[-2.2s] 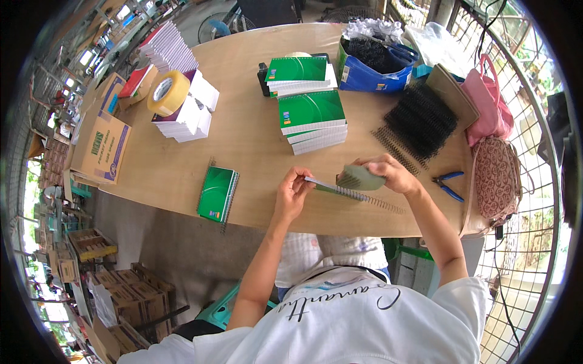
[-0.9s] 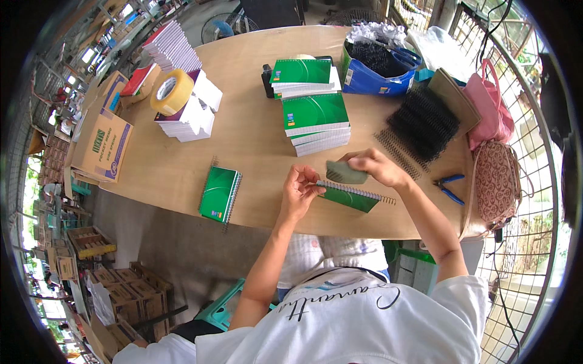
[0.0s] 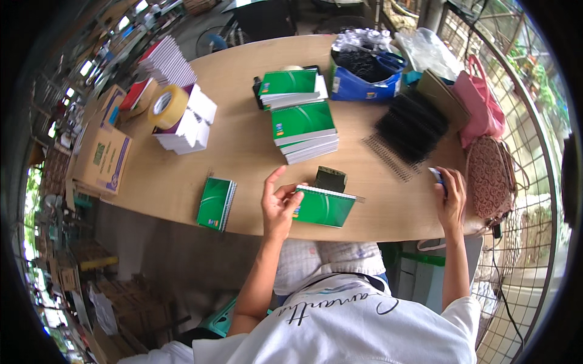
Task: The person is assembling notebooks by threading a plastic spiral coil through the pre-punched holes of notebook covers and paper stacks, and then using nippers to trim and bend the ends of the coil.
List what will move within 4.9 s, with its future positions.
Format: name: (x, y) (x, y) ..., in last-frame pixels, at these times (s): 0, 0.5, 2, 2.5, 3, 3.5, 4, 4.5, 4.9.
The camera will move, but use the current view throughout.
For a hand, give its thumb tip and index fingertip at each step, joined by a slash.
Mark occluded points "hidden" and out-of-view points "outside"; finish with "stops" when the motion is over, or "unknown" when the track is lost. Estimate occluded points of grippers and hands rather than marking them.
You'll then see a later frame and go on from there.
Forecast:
green notebook: (323, 207) (311, 218) (211, 202) stops
green notebook: (302, 122) (302, 122) (308, 119) (307, 118) (299, 126) (317, 189) stops
gray-green rubber pad: (331, 179) hidden (336, 188) (391, 194) (393, 198) stops
blue-handled nippers: (439, 180) (307, 177) (435, 193) stops
black spiral coil: (331, 193) (325, 203) (227, 207) stops
black spiral coil: hidden hidden hidden hidden hidden (376, 147) (358, 177) (356, 178) (355, 182)
left hand: (303, 191)/(284, 166) (296, 197)/(274, 170) (298, 137)/(302, 118) (291, 130)/(298, 119) (281, 121)/(272, 94) (308, 187)/(306, 180) stops
right hand: (432, 186)/(437, 172) (323, 192)/(314, 181) (342, 212)/(336, 193) (391, 201)/(393, 180) (324, 120)/(336, 111) (378, 154)/(376, 149) (352, 178)/(350, 173) (352, 178)/(351, 175) (349, 183)/(347, 179)

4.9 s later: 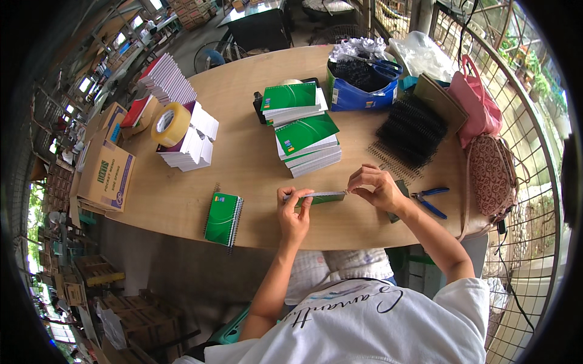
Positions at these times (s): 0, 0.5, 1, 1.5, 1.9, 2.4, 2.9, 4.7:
green notebook: (322, 197) (321, 198) (296, 204) (331, 206) (338, 209) (342, 211) (344, 207) (326, 228)
gray-green rubber pad: (398, 200) (398, 200) (398, 202) (372, 198) (356, 201) (351, 202) (343, 191) (326, 202)
blue-handled nippers: (426, 199) (426, 199) (426, 199) (426, 199) (426, 199) (426, 199) (426, 199) (324, 193)
black spiral coil: (359, 191) (358, 192) (345, 201) (380, 213) (377, 218) (369, 219) (359, 209) (342, 215)
left hand: (312, 196)/(310, 191) (313, 197)/(311, 193) (289, 204)/(284, 199) (334, 207)/(315, 198) (343, 212)/(322, 200) (345, 213)/(325, 198) (322, 202)/(315, 193) (316, 208)/(284, 174)
right hand: (353, 192)/(351, 188) (350, 196)/(348, 188) (383, 190)/(378, 152) (371, 194)/(365, 196) (362, 192)/(359, 200) (348, 198)/(352, 199) (342, 193)/(350, 194) (346, 201)/(335, 192)

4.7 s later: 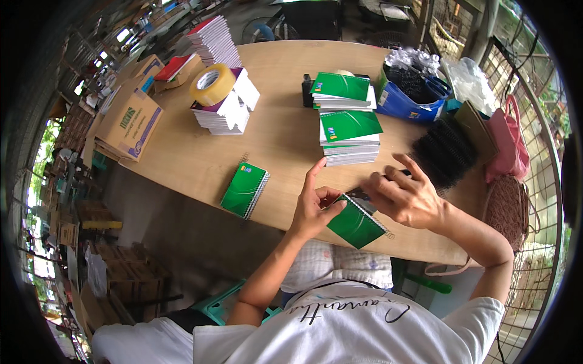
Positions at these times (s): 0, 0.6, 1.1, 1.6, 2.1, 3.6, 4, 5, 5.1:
green notebook: (355, 222) (245, 189) (250, 186) stops
green notebook: (351, 126) (351, 126) (360, 125) (359, 124) (360, 123) (357, 199) (360, 196) (350, 197) (349, 198)
gray-green rubber pad: (362, 199) (362, 199) (381, 201) (427, 217) (422, 222) stops
blue-handled nippers: (383, 184) (416, 216) (480, 220) stops
black spiral coil: (368, 215) (261, 195) stops
black spiral coil: hidden hidden hidden hidden hidden (414, 168) (405, 190) (383, 196) (381, 198)
left hand: (345, 201)/(323, 160) (224, 199)/(218, 188) (350, 147)/(356, 123) (347, 139)/(356, 131) (345, 139)/(355, 130) (346, 199)/(347, 188) (348, 194)/(349, 190) (337, 193)/(337, 190) (337, 193)/(337, 191)
right hand: (379, 202)/(371, 190) (422, 223)/(428, 207) (373, 217)/(378, 195) (418, 224)/(430, 195) (396, 139)/(392, 126) (417, 176)/(420, 167) (405, 190)/(401, 181) (378, 201)/(378, 193) (374, 201)/(376, 193)

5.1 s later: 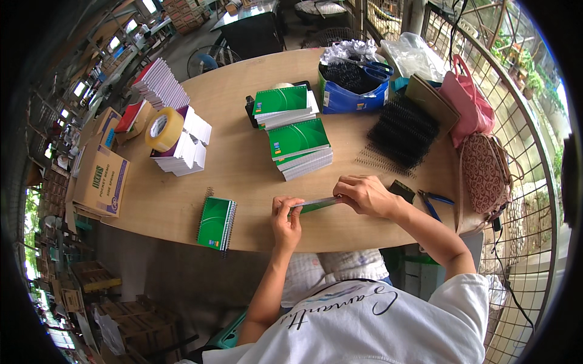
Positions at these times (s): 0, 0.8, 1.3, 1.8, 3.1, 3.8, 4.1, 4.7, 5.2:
green notebook: (315, 205) (318, 206) (321, 207) (325, 209) (330, 210) (336, 205) (340, 206) (335, 208) (321, 212)
gray-green rubber pad: (401, 192) (373, 181) (343, 194) (359, 195) (343, 189) (342, 189) (345, 187) (329, 191) (329, 191)
blue-handled nippers: (433, 201) (433, 201) (433, 201) (433, 201) (433, 201) (433, 201) (433, 201) (433, 201) (415, 198)
black spiral coil: (344, 197) (369, 208) (359, 218) (370, 212) (361, 216) (358, 205) (354, 205) (341, 202) (326, 196)
left hand: (301, 204)/(301, 202) (320, 206)/(299, 198) (326, 210)/(305, 199) (332, 207)/(309, 199) (331, 209)/(311, 194) (316, 201)/(311, 195) (313, 201)/(310, 196) (311, 201)/(298, 183) (303, 204)/(271, 175)
right hand: (339, 202)/(338, 193) (376, 186)/(368, 183) (343, 188)/(346, 193) (355, 190)/(351, 195) (343, 192)/(344, 191) (337, 192)/(339, 192) (338, 189)/(336, 193) (343, 192)/(341, 180) (415, 202)/(421, 183)

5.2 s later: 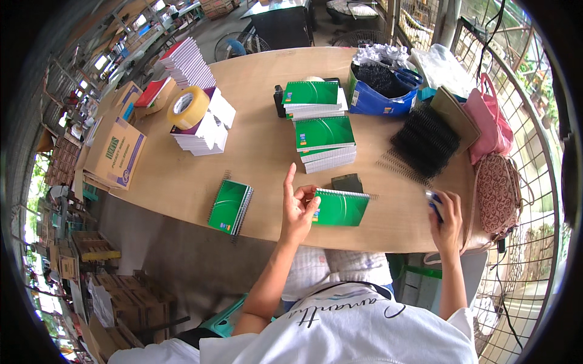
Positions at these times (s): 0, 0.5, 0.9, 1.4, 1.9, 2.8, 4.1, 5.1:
green notebook: (340, 208) (344, 223) (310, 222) (229, 214) (229, 205) stops
green notebook: (324, 132) (324, 132) (324, 132) (324, 132) (324, 132) (329, 131) (311, 143) (338, 201)
gray-green rubber pad: (347, 184) (347, 184) (347, 184) (347, 184) (346, 192) (394, 202) stops
blue-handled nippers: (435, 204) (363, 185) (372, 189) (403, 212) (442, 208) stops
black spiral coil: (346, 193) (355, 211) (313, 208) (238, 216) (243, 209) stops
left hand: (321, 198)/(293, 165) (323, 201)/(287, 166) (280, 206)/(274, 186) (248, 183)/(250, 189) (304, 161)/(310, 139) (315, 143)/(326, 137) (289, 145)/(277, 119) (330, 197)/(323, 194)
right hand: (429, 211)/(437, 194) (362, 196)/(348, 184) (374, 196)/(376, 179) (407, 221)/(408, 202) (353, 222)/(351, 193) (368, 156)/(369, 128) (357, 146)/(365, 131) (372, 203)/(367, 197)

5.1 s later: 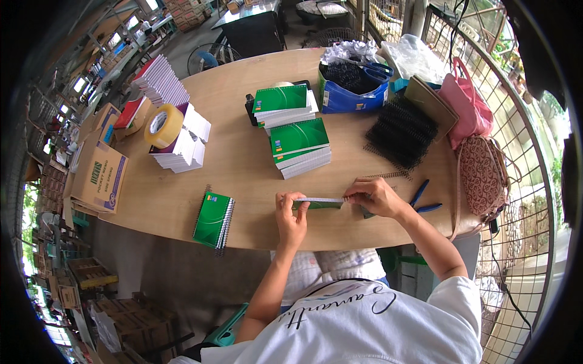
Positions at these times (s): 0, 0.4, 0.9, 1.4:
green notebook: (318, 203) (317, 204) (317, 205) (300, 223)
black spiral coil: (383, 177) (381, 177) (380, 178) (346, 236)
left hand: (310, 200)/(302, 198) (307, 201)/(300, 198) (309, 203)/(302, 201) (307, 224)/(283, 211)
right hand: (353, 201)/(347, 195) (349, 205)/(347, 199) (345, 205)/(343, 197) (380, 209)/(363, 189)

